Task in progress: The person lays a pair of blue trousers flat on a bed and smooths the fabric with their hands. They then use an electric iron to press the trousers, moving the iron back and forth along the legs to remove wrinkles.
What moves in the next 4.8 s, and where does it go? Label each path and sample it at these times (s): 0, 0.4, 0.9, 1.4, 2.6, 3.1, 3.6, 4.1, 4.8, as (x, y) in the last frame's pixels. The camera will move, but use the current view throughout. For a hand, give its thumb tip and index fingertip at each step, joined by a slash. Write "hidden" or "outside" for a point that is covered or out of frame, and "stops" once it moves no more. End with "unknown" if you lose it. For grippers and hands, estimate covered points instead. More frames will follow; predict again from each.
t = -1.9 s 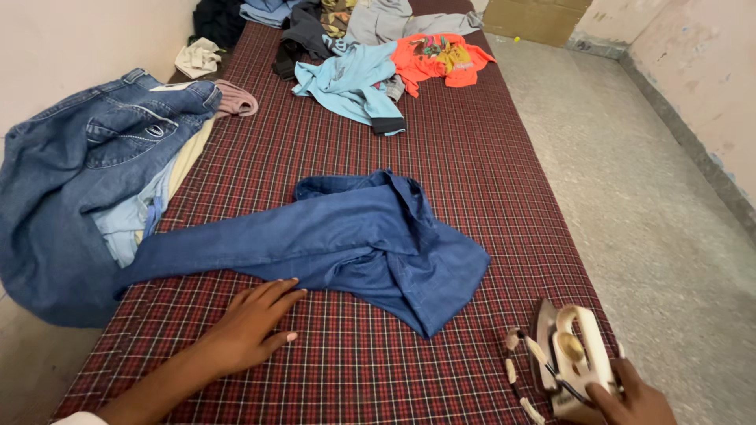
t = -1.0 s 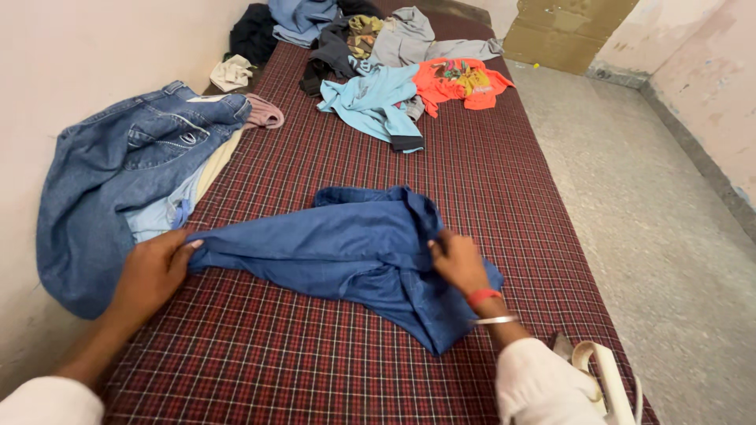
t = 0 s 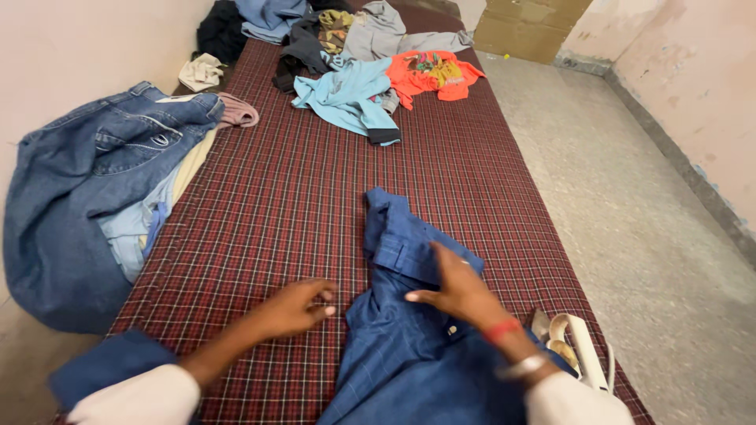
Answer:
blue trousers: (408, 360) (410, 353) (360, 362) (446, 278) (421, 240) (395, 296) (390, 303) (402, 291) (394, 295)
left hand: (337, 308)/(341, 285) (302, 264)/(308, 222) (338, 275)/(345, 269) (155, 212)/(124, 202) (222, 191)/(192, 178) (144, 213)/(128, 204) (252, 219)/(247, 190) (244, 213)/(228, 183) (131, 237)/(130, 214)
right hand: (407, 296)/(431, 238) (389, 269)/(397, 234) (481, 388)/(468, 363) (575, 226)/(618, 221) (403, 280)/(413, 255) (454, 302)/(449, 292) (513, 244)/(539, 252) (528, 235)/(564, 231) (443, 324)/(445, 312)

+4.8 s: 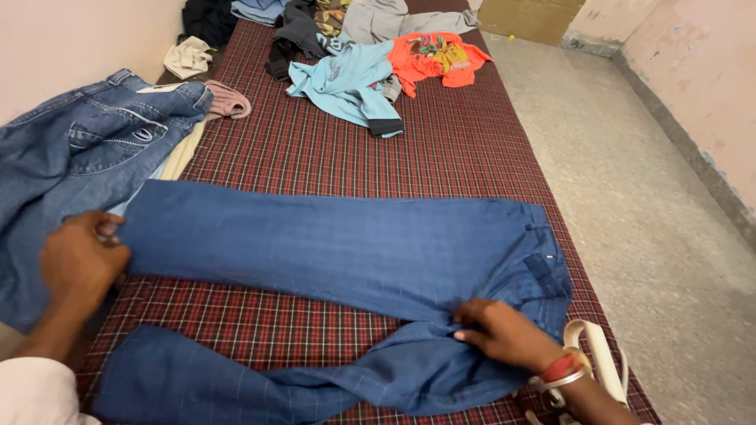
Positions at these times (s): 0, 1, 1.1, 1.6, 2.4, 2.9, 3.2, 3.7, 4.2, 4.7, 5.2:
blue trousers: (402, 305) (409, 294) (419, 293) (414, 293) (401, 269) (393, 268) (400, 265) (404, 280) (382, 269) (402, 284) (397, 276)
left hand: (121, 246)/(121, 221) (194, 168)/(188, 166) (209, 159)/(199, 158) (232, 297)/(234, 268) (170, 301)/(180, 266) (150, 318)/(162, 300) (131, 325)/(131, 301) (172, 378)/(184, 330) (48, 347)/(63, 333) (190, 313)/(188, 279) (226, 183)/(192, 152)
right hand: (454, 336)/(456, 322) (546, 209)/(570, 213) (552, 209)/(580, 211) (526, 278)/(554, 248) (584, 359)/(602, 327) (570, 300)/(569, 287) (716, 312)/(713, 294) (536, 362)/(524, 323) (514, 351)/(512, 334) (506, 292)/(510, 277) (554, 222)/(586, 221)

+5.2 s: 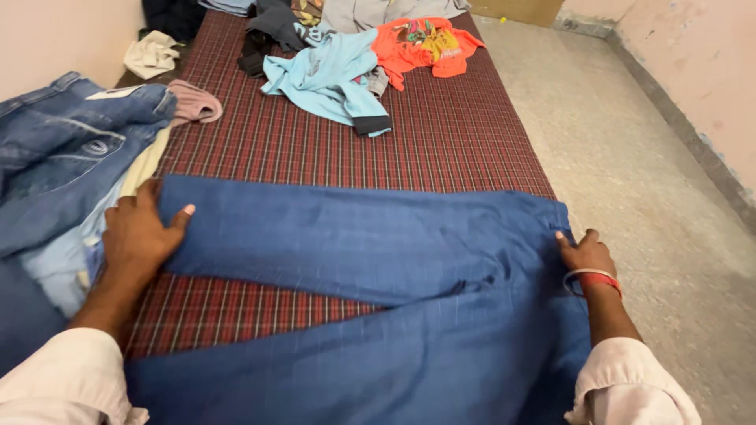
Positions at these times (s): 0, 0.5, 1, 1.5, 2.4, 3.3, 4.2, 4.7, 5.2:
blue trousers: (390, 301) (394, 311) (385, 302) (375, 302) (382, 297) (366, 287) (370, 290) (368, 286) (358, 297)
left hand: (192, 213)/(151, 179) (184, 173)/(174, 175) (184, 287)/(167, 269) (127, 340)/(122, 321) (175, 245)/(151, 223) (161, 304)/(159, 276) (207, 337)/(202, 299) (208, 265)/(213, 249) (150, 278)/(160, 270)
right hand: (557, 233)/(591, 231) (537, 203)/(558, 195) (473, 261)/(474, 240) (481, 324)/(476, 301) (462, 253)/(464, 248) (527, 318)/(548, 280) (554, 330)/(567, 303) (411, 278)/(423, 271) (421, 293)/(428, 287)

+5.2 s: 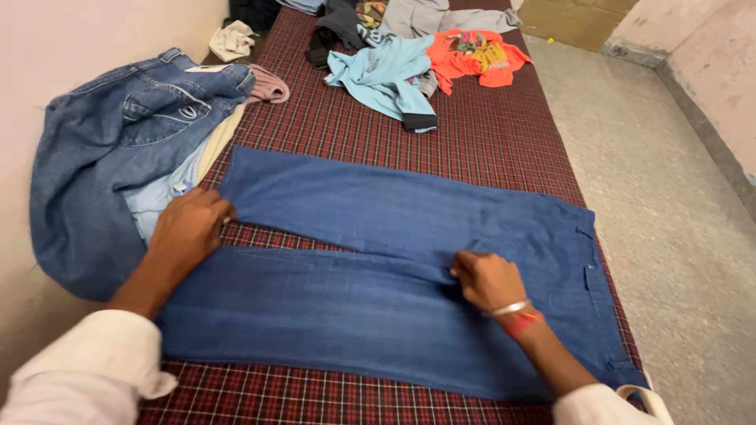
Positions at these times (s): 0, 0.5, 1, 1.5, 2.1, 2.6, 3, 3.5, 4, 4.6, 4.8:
left hand: (219, 222)/(228, 216) (301, 202)/(295, 172) (286, 182)/(274, 150) (319, 216)/(316, 183) (360, 224)/(356, 190) (358, 210)/(354, 172) (292, 202)/(286, 168) (217, 266)/(203, 250) (194, 251)/(170, 246) (331, 355)/(340, 297) (299, 368)/(298, 309)
right hand: (454, 271)/(461, 268) (496, 227)/(507, 205) (487, 239)/(498, 212) (525, 257)/(540, 234) (516, 230)/(521, 209) (480, 221)/(490, 195) (500, 254)/(510, 220) (486, 338)/(510, 285) (496, 404)/(486, 385) (446, 376)/(450, 324) (466, 388)/(464, 334)

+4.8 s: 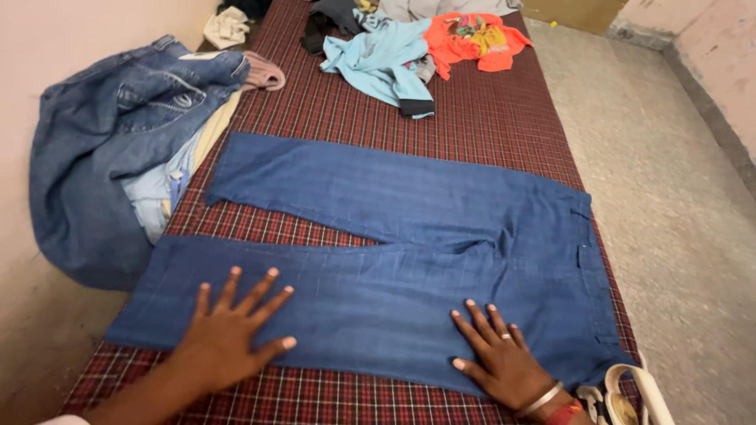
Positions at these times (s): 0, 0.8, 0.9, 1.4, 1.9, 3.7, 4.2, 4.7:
blue trousers: (396, 250) (393, 251) (395, 248) (404, 253) (402, 255) (396, 243) (397, 244) (405, 238)
left hand: (292, 345)/(291, 289) (288, 372)/(303, 324) (282, 354)/(292, 332) (203, 389)/(224, 359) (265, 281)/(272, 236) (243, 153)/(241, 134) (247, 161)/(239, 134) (367, 207)/(368, 194)
right hand: (457, 362)/(455, 312) (472, 392)/(469, 349) (495, 375)/(494, 351) (505, 391)/(512, 385) (454, 326)/(457, 285) unknown

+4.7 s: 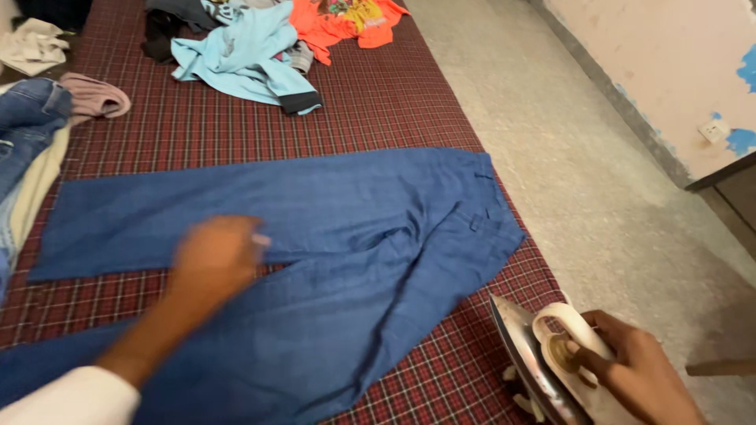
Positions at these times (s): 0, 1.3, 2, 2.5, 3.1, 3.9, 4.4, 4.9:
blue trousers: (307, 262) (329, 255) (310, 268) stops
white electric iron: (555, 360) (709, 337) (450, 196) (448, 199) (423, 200) (410, 202) (407, 186) (405, 198)
left hand: (255, 242)/(253, 226) (512, 372)/(502, 319) (342, 270)/(335, 228) (281, 245)/(270, 208) (233, 243)/(220, 204) (212, 222)/(200, 189) (148, 201)/(131, 167) (148, 230)/(128, 191)
right hand: (571, 348)/(579, 332) (723, 331)/(734, 310) (451, 188)/(456, 170) (441, 177)/(455, 184) (418, 175)/(433, 182) (405, 172)/(415, 189) (403, 155)/(422, 169) (402, 167)/(418, 180)

